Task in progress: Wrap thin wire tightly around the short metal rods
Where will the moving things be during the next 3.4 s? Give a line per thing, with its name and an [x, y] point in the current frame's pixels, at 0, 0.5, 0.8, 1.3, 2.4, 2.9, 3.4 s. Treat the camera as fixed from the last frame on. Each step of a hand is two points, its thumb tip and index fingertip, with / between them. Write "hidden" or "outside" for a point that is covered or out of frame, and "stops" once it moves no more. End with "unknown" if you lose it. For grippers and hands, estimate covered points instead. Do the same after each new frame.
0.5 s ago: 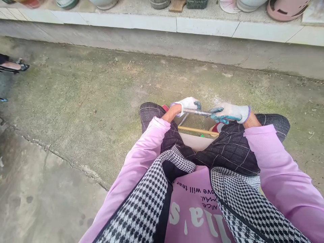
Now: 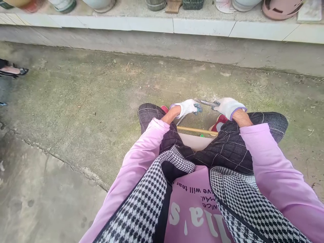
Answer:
metal rod wrapped with wire: [212, 104] [200, 114] [205, 116] [208, 92] [201, 110] [207, 103] [198, 105]
right hand: [212, 110]/[214, 110] [208, 120]/[209, 119] [211, 120]/[214, 119] [206, 103]/[208, 103] [208, 118]/[207, 117] [212, 109]/[212, 108] [200, 110]/[201, 111]

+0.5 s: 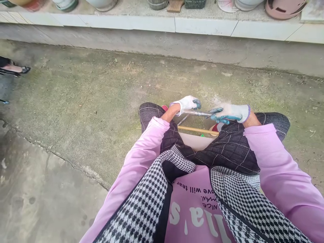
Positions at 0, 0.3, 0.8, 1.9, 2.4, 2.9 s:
metal rod wrapped with wire: [201, 113] [206, 116] [209, 92] [202, 110] [208, 103] [199, 105]
right hand: [209, 120]/[210, 119] [212, 120]/[215, 119] [207, 103]/[210, 103] [209, 118]/[208, 117] [213, 109]/[213, 108] [201, 110]/[202, 111]

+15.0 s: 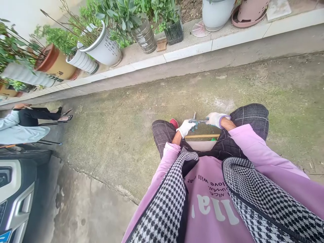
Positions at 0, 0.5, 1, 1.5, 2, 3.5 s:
metal rod wrapped with wire: hidden [197, 120] [198, 104] [200, 86] [200, 87] [202, 95]

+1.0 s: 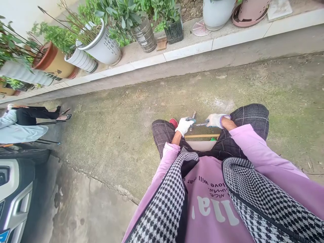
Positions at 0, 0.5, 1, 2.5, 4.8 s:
metal rod wrapped with wire: [198, 104] [200, 86] [200, 87] [202, 95] [200, 89]
left hand: [196, 121]/[194, 122] [195, 107]/[194, 107] [194, 92]/[193, 92] stops

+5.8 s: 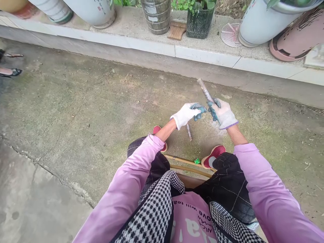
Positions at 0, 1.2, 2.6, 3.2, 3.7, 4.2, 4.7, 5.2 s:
metal rod wrapped with wire: [209, 97] [208, 109] [205, 114] [202, 116] [206, 108] [209, 103] [207, 104] [201, 123]
left hand: [204, 110]/[204, 111] [195, 115]/[195, 117] unknown
right hand: [205, 102]/[207, 106] [205, 115]/[209, 117] [208, 119]/[212, 121] [205, 125]/[204, 123] [209, 115]/[210, 117] [209, 110]/[209, 113] [206, 109]/[207, 113] [198, 127]/[207, 127]

